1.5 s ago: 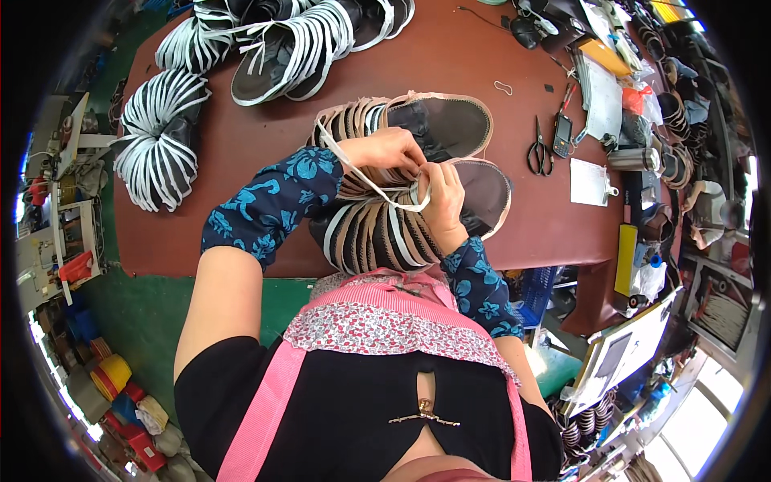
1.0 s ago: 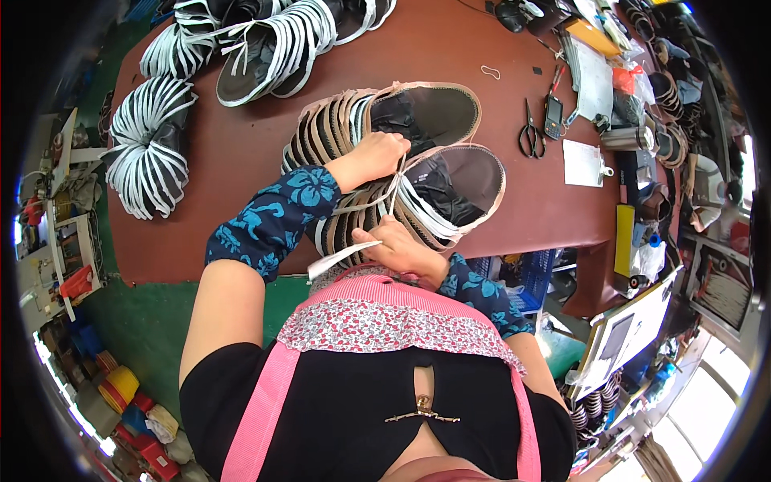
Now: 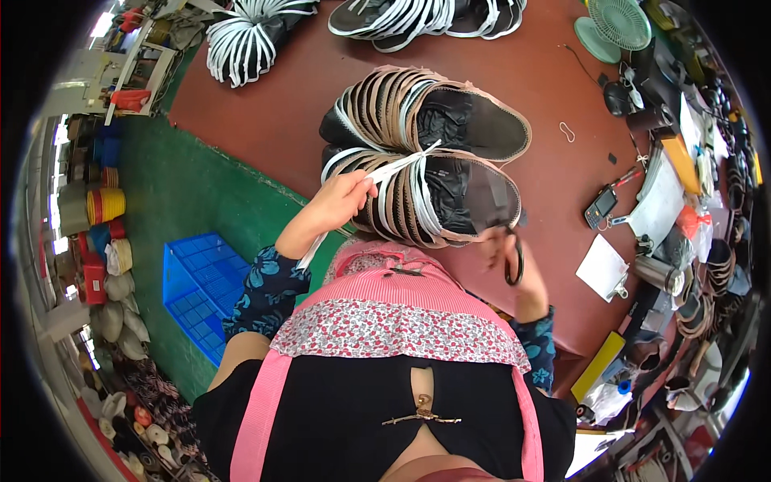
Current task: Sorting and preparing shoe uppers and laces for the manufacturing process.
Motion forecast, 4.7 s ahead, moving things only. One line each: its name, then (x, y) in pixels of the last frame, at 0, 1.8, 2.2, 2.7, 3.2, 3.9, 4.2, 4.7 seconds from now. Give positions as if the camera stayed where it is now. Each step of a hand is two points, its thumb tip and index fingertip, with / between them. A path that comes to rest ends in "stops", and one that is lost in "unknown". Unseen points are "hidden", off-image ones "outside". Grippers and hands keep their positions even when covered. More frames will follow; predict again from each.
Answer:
bundle of tan-edged shoe uppers: (416, 154) (224, 266) (222, 313) (246, 322) (246, 322) (246, 322) (246, 322) hidden
left hand: (370, 180)/(370, 195) (308, 370)/(312, 367) (293, 384)/(296, 383) (260, 372)/(268, 370) (250, 371)/(252, 370) (230, 315)/(233, 313) (230, 256)/(233, 255) (224, 100)/(228, 94)
right hand: (508, 236)/(485, 238) (181, 304)/(179, 298) (189, 349)/(188, 347) (232, 362)/(232, 363) (143, 393)/(151, 397) (100, 388)/(91, 383) (74, 352)/(63, 345) unknown

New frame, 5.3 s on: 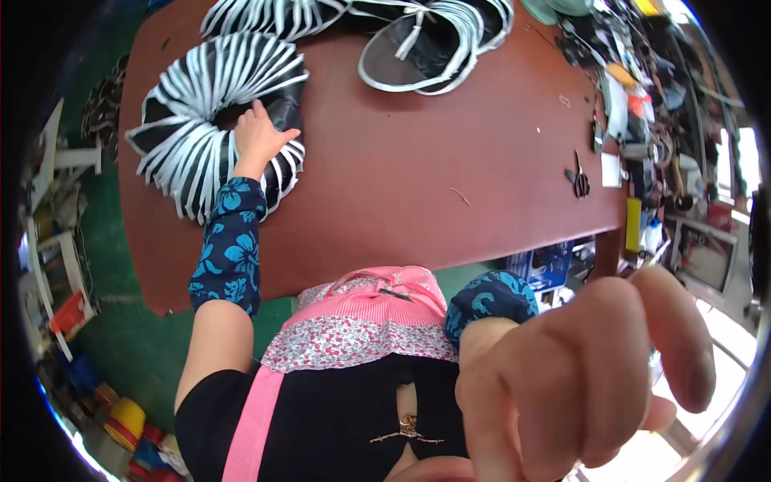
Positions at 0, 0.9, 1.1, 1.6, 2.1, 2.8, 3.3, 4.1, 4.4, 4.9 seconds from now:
stack of black white-edged shoe uppers: (199, 169) (283, 180) (316, 181) (319, 315) (323, 319) (334, 310) (387, 348) (387, 348) (387, 348) (323, 317)
stack of black white-edged shoe uppers: (235, 75) (198, 179) (226, 164) (295, 185) (311, 189) stops
white lace: hidden hidden hidden (345, 267) (368, 268) (497, 280) (593, 249) (525, 172) (496, 113) (496, 113)
left hand: (296, 133)/(259, 103) (226, 155)/(247, 149) (263, 173)/(276, 169) (344, 295)/(347, 275) (348, 282)/(345, 266) (346, 284)/(351, 255) (409, 334)/(395, 295) (359, 351)/(339, 332) (310, 345)/(286, 330) (185, 228)/(183, 238)
right hand: (658, 423)/(728, 376) (690, 250)/(691, 223) (685, 336)/(686, 318) (534, 370)/(513, 371) (457, 327)/(452, 315) (661, 305)/(647, 316) (720, 284)/(726, 275) (569, 187)/(572, 186) (527, 221)/(519, 220) (373, 315)/(378, 300)

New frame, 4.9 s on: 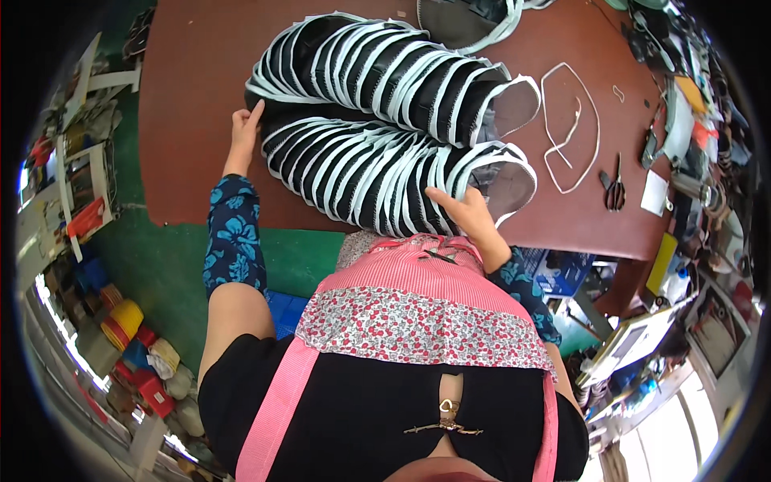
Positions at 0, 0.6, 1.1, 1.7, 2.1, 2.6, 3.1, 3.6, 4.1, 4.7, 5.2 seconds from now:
stack of black white-edged shoe uppers: (392, 178) (429, 196) (665, 212) (623, 120) (617, 112) (603, 116) stops
stack of black white-edged shoe uppers: (392, 82) (392, 82) (392, 82) (392, 82) (392, 82) (387, 77) (372, 62) (403, 84) (498, 136) (434, 144) (409, 147)
left hand: (261, 103)/(253, 114) (323, 205)/(335, 202) (614, 321)/(620, 243) (598, 164)/(601, 152) (568, 191)/(572, 167) (290, 111)/(283, 116) (260, 64)/(281, 60) (317, 103)/(330, 87) (517, 251)/(515, 205) (471, 233)/(468, 187) (425, 217)/(421, 195)
right hand: (434, 190)/(437, 185) (450, 209)/(443, 191) (643, 193)/(633, 157) (611, 153)/(595, 138) (611, 148)/(609, 146) (489, 112)/(483, 108) (408, 68)/(416, 59) (430, 102)/(430, 87) (541, 170)/(514, 145) (554, 141)/(528, 119) (608, 177)/(613, 172)

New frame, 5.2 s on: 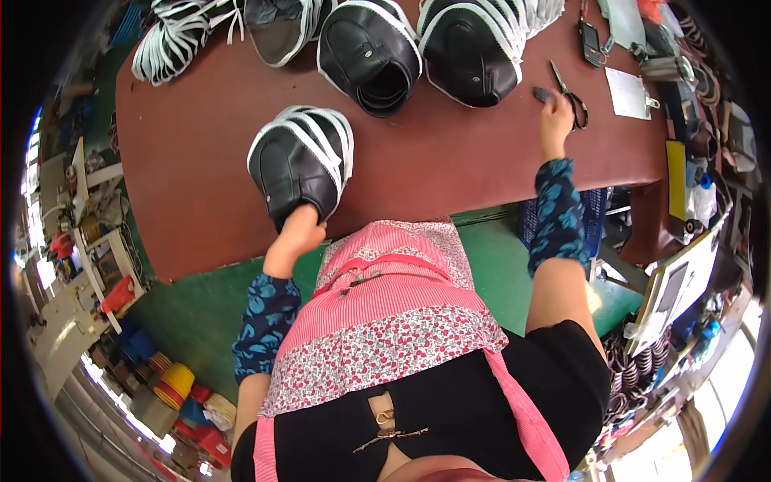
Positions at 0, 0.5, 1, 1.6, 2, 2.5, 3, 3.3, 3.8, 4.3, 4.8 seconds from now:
black scissors: (571, 100) (571, 100) (571, 100) (571, 100) (571, 100) (571, 100) (571, 100) (571, 100) (549, 93) (551, 133) (342, 197)
stack of black white-edged shoe uppers: (301, 163) (294, 141) (281, 144) stops
small dark grey rubber block: (542, 95) (509, 138) (303, 167) (264, 129) (275, 107) (313, 154) (313, 158) (372, 153) stops
black shoe upper with white edge: (293, 171) (278, 153) (284, 160) (268, 151) (262, 148) (208, 158) stops
black shoe upper with white edge: hidden hidden hidden hidden hidden (292, 157) (292, 157) (292, 157) (274, 162) (286, 150) (288, 153)
left hand: (323, 223)/(317, 203) (318, 181)/(303, 191) (319, 182)/(311, 176) (293, 174)/(294, 175) (275, 170)/(283, 179) (201, 170)/(211, 171) (100, 331)/(96, 344) (119, 334)/(110, 347) (276, 214)/(270, 206) (296, 200)/(287, 194) (293, 211)/(295, 203)
right hand: (544, 97)/(549, 90) (511, 129)/(513, 130) (298, 171)/(307, 166) (268, 140)/(283, 130) (280, 105)/(294, 101) (328, 147)/(330, 149) (330, 151)/(334, 151) (382, 153)/(390, 150) (578, 118)/(585, 114) (546, 132)/(543, 138) (337, 219)/(346, 188)

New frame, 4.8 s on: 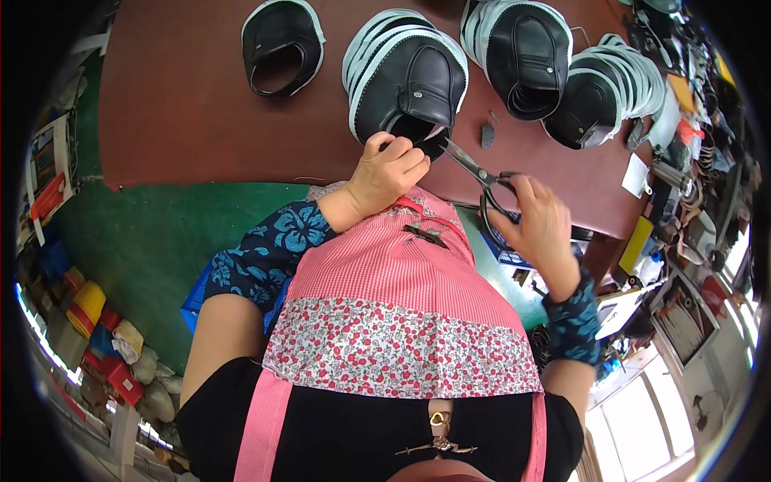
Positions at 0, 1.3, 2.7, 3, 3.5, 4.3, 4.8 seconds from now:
black scissors: (488, 183) (480, 179) (555, 169) stops
small dark grey rubber block: (487, 135) (487, 135) (503, 134) (437, 110) (417, 100) (358, 34) (466, 101)
black shoe upper with white edge: (407, 93) (404, 88) (265, 37) stops
black shoe upper with white edge: hidden hidden (421, 90) (415, 82) (411, 78) (395, 73) (272, 81)
left hand: (416, 167)/(425, 161) (401, 158)/(398, 154) (390, 108)/(399, 126) (395, 112)/(414, 127) (394, 98)/(411, 109) (399, 90)/(404, 104) (245, 116)/(247, 98)
right hand: (494, 208)/(514, 186) (495, 197)/(507, 175) (487, 124)/(499, 132) (416, 110)/(431, 113) (412, 105)/(432, 113) (368, 44)/(381, 37) (467, 95)/(465, 99)

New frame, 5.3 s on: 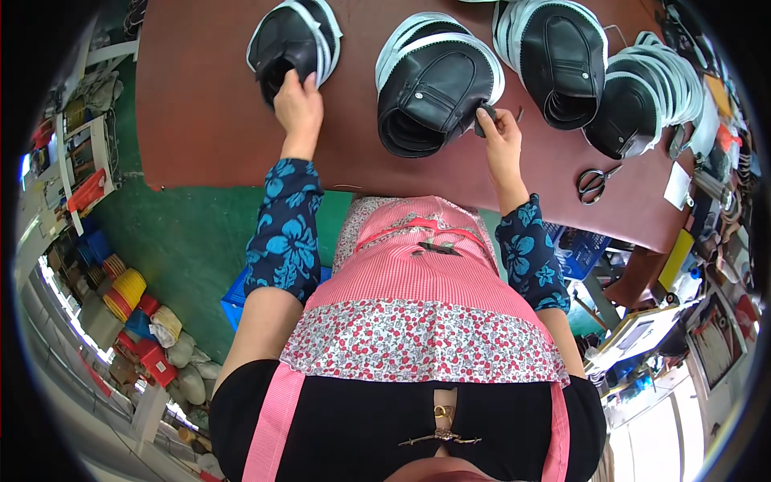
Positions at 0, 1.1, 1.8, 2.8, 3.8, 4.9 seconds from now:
small dark grey rubber block: (484, 119) (425, 75) (443, 73) (469, 106) (484, 124) (486, 90)
black shoe upper with white edge: (289, 54) (242, 114) (242, 114) (242, 114) hidden hidden
black shoe upper with white edge: (437, 96) (428, 84) (436, 78) (382, 105) (241, 104) (241, 104)
black shoe upper with white edge: hidden hidden hidden hidden (358, 95) (327, 1)
black shoe upper with white edge: hidden hidden hidden hidden (432, 72) (347, 100)
left hand: (312, 76)/(299, 76) (456, 126)/(447, 125) (460, 131)/(449, 131) (394, 152)/(365, 130) (372, 142)/(366, 126) (355, 118)/(352, 103)
right hand: (480, 110)/(482, 114) (417, 69)/(433, 73) (434, 68)/(451, 75) (474, 93)/(462, 93) (480, 113)/(472, 113) (492, 80)/(483, 81)

